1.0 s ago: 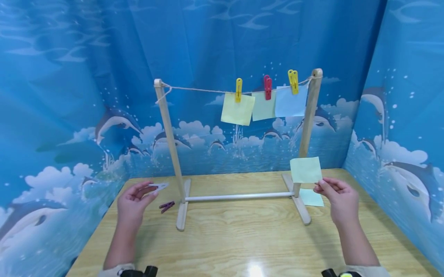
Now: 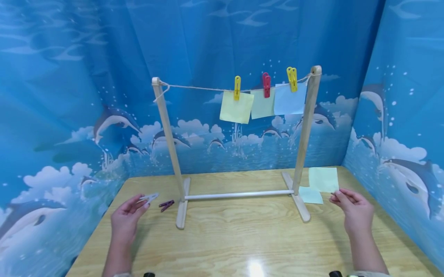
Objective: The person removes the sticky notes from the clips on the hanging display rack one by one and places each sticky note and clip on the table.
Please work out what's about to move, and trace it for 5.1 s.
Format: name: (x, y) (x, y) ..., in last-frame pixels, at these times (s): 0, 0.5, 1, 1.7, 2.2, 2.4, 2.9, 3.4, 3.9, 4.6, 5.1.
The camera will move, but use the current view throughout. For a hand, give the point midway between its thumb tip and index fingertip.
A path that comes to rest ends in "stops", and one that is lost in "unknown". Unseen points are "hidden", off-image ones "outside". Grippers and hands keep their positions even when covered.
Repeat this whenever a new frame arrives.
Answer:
pale grey clothespin: (149, 199) (150, 203) (150, 211) (152, 215) (153, 215) (153, 214) (155, 212) stops
light green sticky note: (323, 179) (331, 186) (332, 193) (334, 198) (332, 198) (330, 196) (323, 195) stops
left hand: (145, 199) (144, 206) (144, 214) (147, 218) (145, 218) (144, 217) (144, 210) (155, 199) (168, 188) (180, 173) (186, 162)
right hand: (337, 190) (342, 195) (342, 199) (344, 204) (345, 204) (343, 204) (334, 196) (330, 188) (322, 182) (302, 167) (292, 157)

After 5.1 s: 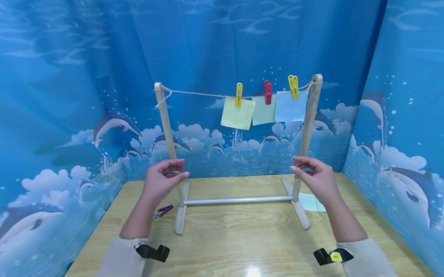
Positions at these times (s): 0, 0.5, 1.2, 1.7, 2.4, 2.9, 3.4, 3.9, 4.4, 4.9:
left hand: (186, 167) (194, 156) (209, 136) (220, 125) (227, 103) (235, 90) (239, 89) (245, 93) (241, 96) (234, 87)
right hand: (293, 163) (289, 158) (276, 151) (267, 146) (251, 130) (246, 124) (246, 123) (245, 123) (244, 125) (244, 130)

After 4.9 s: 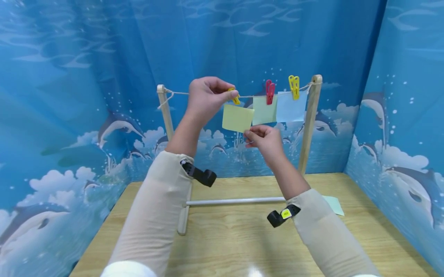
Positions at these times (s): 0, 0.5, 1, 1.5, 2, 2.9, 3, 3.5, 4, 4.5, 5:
yellow clothespin: (234, 96) (226, 97) (220, 108) (217, 119) (211, 130) (202, 148) (201, 151) (197, 161) (190, 173) (183, 180) (172, 187)
yellow sticky note: (238, 119) (239, 124) (246, 129) (252, 135) (254, 141) (262, 148) (262, 149) (274, 157) (289, 163) (302, 167) (316, 172)
left hand: (235, 88) (225, 90) (218, 103) (214, 114) (209, 127) (199, 145) (199, 149) (193, 159) (185, 170) (177, 178) (167, 186)
right hand: (245, 130) (247, 135) (253, 140) (259, 146) (263, 151) (271, 158) (272, 160) (282, 169) (297, 175) (310, 180) (325, 185)

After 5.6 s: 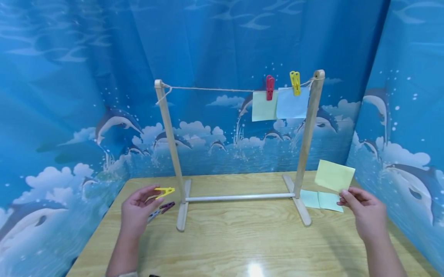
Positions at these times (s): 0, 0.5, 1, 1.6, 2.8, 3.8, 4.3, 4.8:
yellow clothespin: (164, 192) (162, 199) (163, 208) (162, 216) (165, 219) (168, 220) stops
yellow sticky note: (334, 176) (346, 182) (354, 186) (356, 191) (347, 198) (347, 205) (341, 205) (341, 205)
left hand: (159, 191) (155, 200) (158, 211) (155, 218) (159, 221) (161, 224) (160, 221) (163, 212)
right hand: (342, 191) (355, 195) (360, 199) (363, 203) (356, 206) (365, 211) (362, 208) (350, 203)

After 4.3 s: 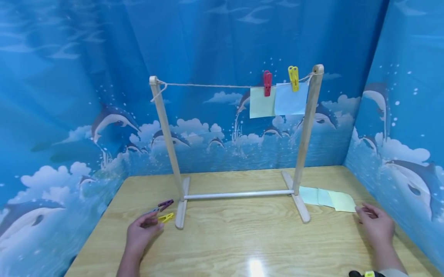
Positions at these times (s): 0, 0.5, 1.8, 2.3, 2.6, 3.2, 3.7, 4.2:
left hand: (159, 219) (161, 210) (182, 191) (191, 186) (198, 181) (212, 171) (222, 162) (235, 150)
right hand: (361, 205) (349, 200) (330, 182) (325, 172) (321, 165) (314, 156) (307, 150) (296, 141)

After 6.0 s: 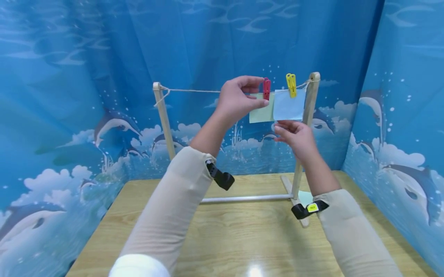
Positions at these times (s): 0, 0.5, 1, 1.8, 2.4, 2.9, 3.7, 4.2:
red clothespin: (266, 89) (267, 87) (267, 88) (260, 93) (253, 93) (251, 106) (240, 120) (231, 128)
light green sticky note: (262, 110) (260, 110) (262, 108) (261, 110) (261, 121) (263, 128) (262, 137) (264, 141)
left hand: (266, 90) (269, 85) (270, 84) (260, 87) (252, 88) (250, 102) (241, 116) (229, 127)
right hand: (275, 123) (275, 119) (273, 118) (274, 120) (271, 131) (274, 138) (272, 148) (274, 153)

